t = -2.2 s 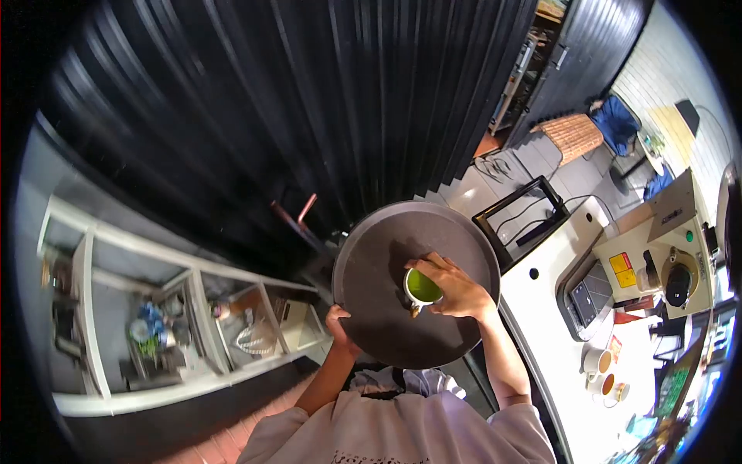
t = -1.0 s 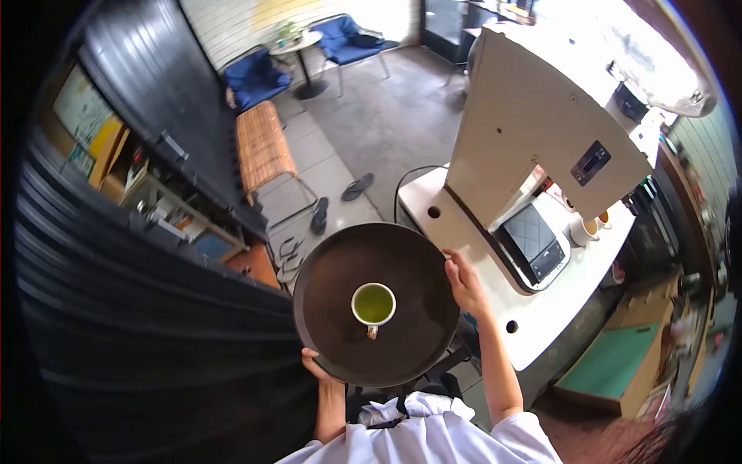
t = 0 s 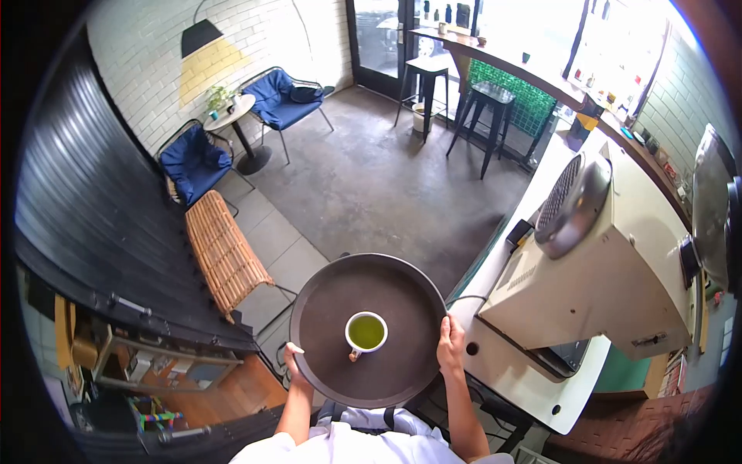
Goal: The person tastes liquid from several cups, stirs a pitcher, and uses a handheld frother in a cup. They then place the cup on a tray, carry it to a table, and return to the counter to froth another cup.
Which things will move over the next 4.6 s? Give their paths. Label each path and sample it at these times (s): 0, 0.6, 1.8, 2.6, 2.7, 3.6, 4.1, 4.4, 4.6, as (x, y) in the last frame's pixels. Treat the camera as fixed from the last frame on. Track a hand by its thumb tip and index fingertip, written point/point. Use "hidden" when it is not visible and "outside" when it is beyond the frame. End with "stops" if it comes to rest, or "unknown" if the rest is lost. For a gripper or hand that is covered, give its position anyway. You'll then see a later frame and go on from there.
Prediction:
round dark brown serving tray: (369, 331) (360, 237) (420, 101) (422, 59) (422, 55) (417, 45) stops
short white cup with figurine handle: (366, 332) (359, 238) (421, 98) (422, 57) (422, 53) (416, 44) (418, 51) stops
left hand: (287, 336)/(304, 343) (297, 230)/(299, 240) (376, 101)/(381, 104) (389, 60)/(396, 62) (390, 57)/(396, 58) (388, 48)/(390, 50) stops
right hand: (446, 314)/(438, 310) (431, 241)/(425, 241) (463, 99)/(460, 103) (452, 56)/(450, 57) (450, 51)/(449, 53) (442, 41)/(443, 43) (438, 30)/(449, 29) (442, 30)/(450, 28) (447, 32)/(454, 29)

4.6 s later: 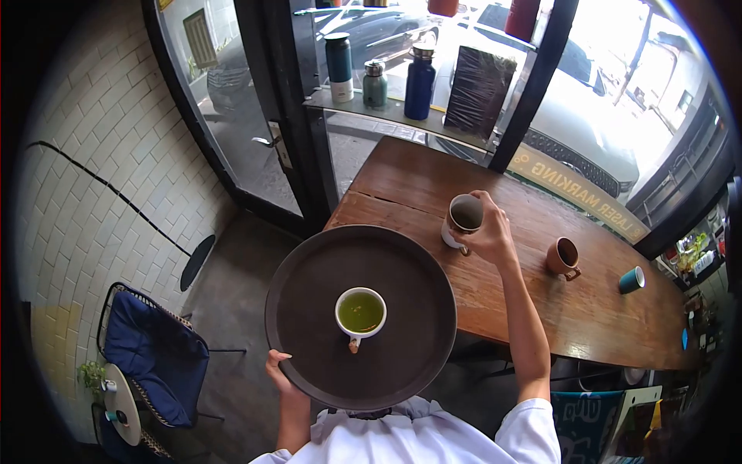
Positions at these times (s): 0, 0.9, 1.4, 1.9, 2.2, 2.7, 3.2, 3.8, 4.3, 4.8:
round dark brown serving tray: (361, 318) (372, 309) (375, 308) (376, 308) (371, 318) (370, 325) (373, 328) (380, 323) (385, 346) (348, 374)
short white cup with figurine handle: (361, 313) (372, 301) (374, 308) (382, 296) (413, 236) (424, 203) (427, 208) stops
tall white mug with gold handle: (463, 220) (532, 269) (532, 269) (532, 269) (532, 269) (532, 269) (532, 269) (535, 270) (525, 277) (395, 341)
left hand: (275, 350)/(287, 347) (289, 345)/(308, 327) (289, 343)/(314, 329) (298, 346)/(310, 339) (287, 353)/(306, 350) (289, 367)/(303, 371) (299, 374)/(314, 357) (300, 369)/(317, 361) (322, 409)/(334, 386) (286, 426)/(294, 413)
right hand: (452, 226)/(471, 194) (431, 302)/(444, 244) (367, 340)/(360, 279) (392, 315)/(366, 273) (416, 258)/(402, 215) (423, 221)/(416, 189) (451, 229)/(462, 180) (527, 284)/(521, 288) (521, 279)/(516, 289) (434, 337)/(432, 351)

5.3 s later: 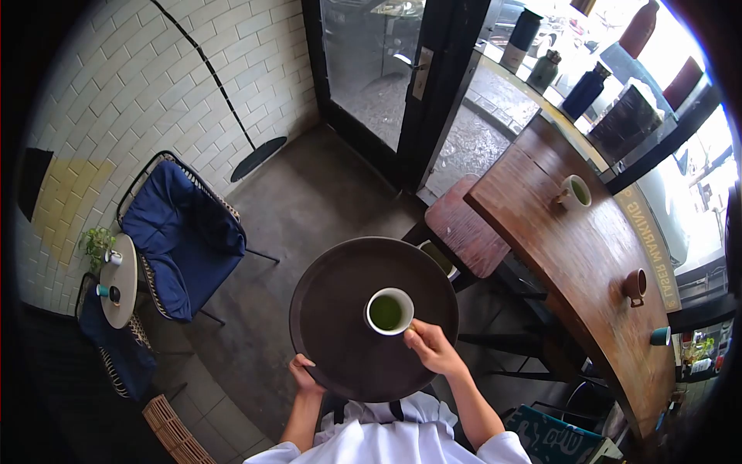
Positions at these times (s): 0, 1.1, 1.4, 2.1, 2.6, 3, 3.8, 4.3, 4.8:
round dark brown serving tray: (373, 319) (383, 320) (382, 325) (389, 332) (390, 329) (394, 327) (385, 334) (391, 340) (456, 407)
tall white mug with gold handle: (388, 312) (398, 286) (420, 267) (435, 275) (444, 269) (444, 264) (433, 260) (410, 334) (484, 422)
left hand: (303, 360)/(318, 341) (340, 342)/(346, 341) (347, 345)/(352, 342) (350, 357)/(360, 351) (350, 350)/(361, 345) (353, 347)/(363, 343) (337, 343)/(346, 337) (332, 333)/(348, 329) (418, 374)/(432, 385)
right hand: (405, 328)/(409, 340) (407, 300)/(407, 310) (430, 276)/(428, 284) (443, 269)/(442, 278) (449, 268)/(457, 272) (445, 265)/(456, 267) (449, 266)/(443, 275) (417, 345)/(414, 357) (471, 426)/(464, 426)

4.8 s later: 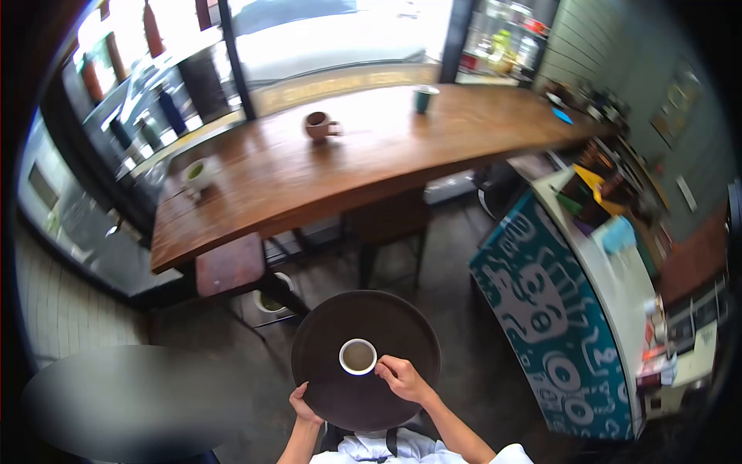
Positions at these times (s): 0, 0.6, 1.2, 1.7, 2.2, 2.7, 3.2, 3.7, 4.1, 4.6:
round dark brown serving tray: (365, 361) (543, 388) (611, 427) (626, 463) hidden (662, 443) (676, 405) (686, 362) (682, 329) (675, 287)
tall white mug with gold handle: (358, 357) (526, 377) (599, 426) (617, 463) outside (657, 439) (672, 400) (680, 358) (676, 327) (668, 286)
left hand: (302, 381)/(318, 375) (476, 376)/(493, 381) (585, 391)/(590, 400) (624, 433)/(619, 439) (644, 449)/(637, 449) (657, 426)/(653, 427) (670, 393)/(665, 391) (678, 356)/(672, 358) (674, 329)/(669, 332) (667, 290)/(661, 294)
right hand: (376, 363)/(379, 368) (600, 412)/(599, 408) (608, 460)/(602, 460) outside unknown

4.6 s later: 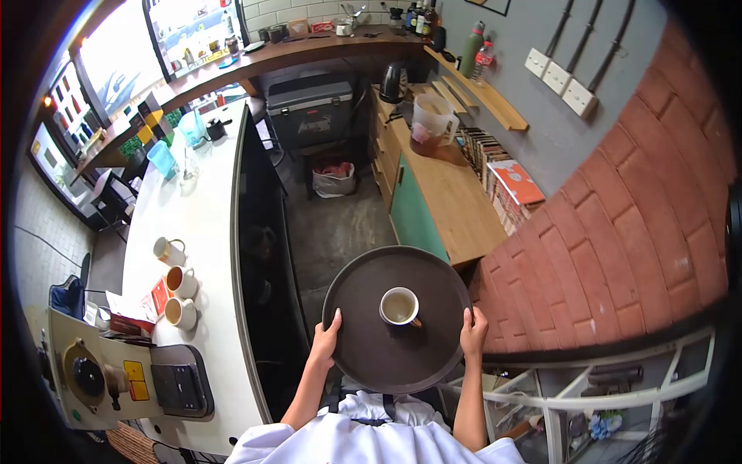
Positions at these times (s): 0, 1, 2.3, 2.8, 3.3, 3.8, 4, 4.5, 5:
round dark brown serving tray: (398, 319) (441, 208) (440, 184) stops
tall white mug with gold handle: (399, 307) (443, 202) (426, 166) (286, 172) (203, 237) (193, 250) (187, 254) (181, 258) (178, 258)
left hand: (338, 307)/(346, 313) (403, 198)/(405, 210) (399, 197)/(382, 196) (282, 205)/(292, 208) (204, 257)/(202, 256) (191, 273)/(186, 272) (182, 287)/(173, 289) (182, 306)/(159, 319) (184, 308)/(161, 328)
right hand: (467, 305)/(468, 313) (480, 220)/(486, 218) (431, 181)/(433, 188) (301, 182)/(308, 188) (220, 238)/(232, 237) (210, 251)/(220, 252) (203, 254)/(213, 253) (197, 258)/(206, 257) (194, 257)/(202, 255)

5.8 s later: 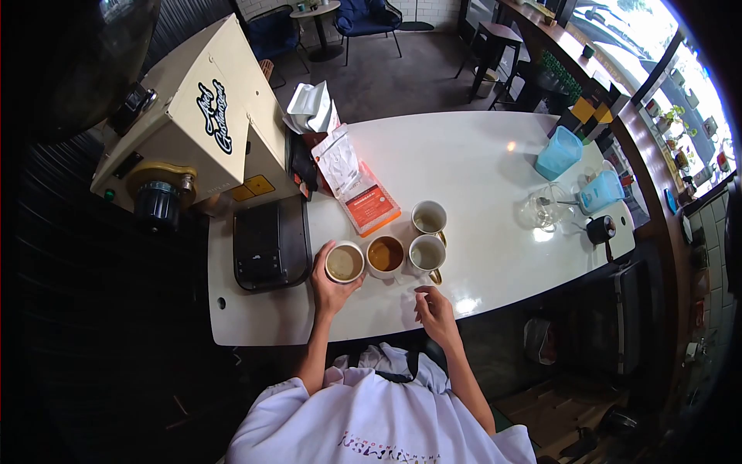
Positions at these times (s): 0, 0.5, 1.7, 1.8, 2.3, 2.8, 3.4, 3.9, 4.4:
plain white mug with beige inside: (344, 263) hidden (342, 284) (346, 288) (455, 310) (516, 287) (546, 265) (542, 256) (547, 251)
right hand: (417, 292)/(415, 289) (397, 284)/(395, 286) (387, 273)/(390, 263) (387, 279)/(393, 266) (464, 318)/(461, 308) (540, 319)/(535, 316) (606, 284)/(609, 277) (600, 245)/(615, 220) (598, 257)/(614, 230)

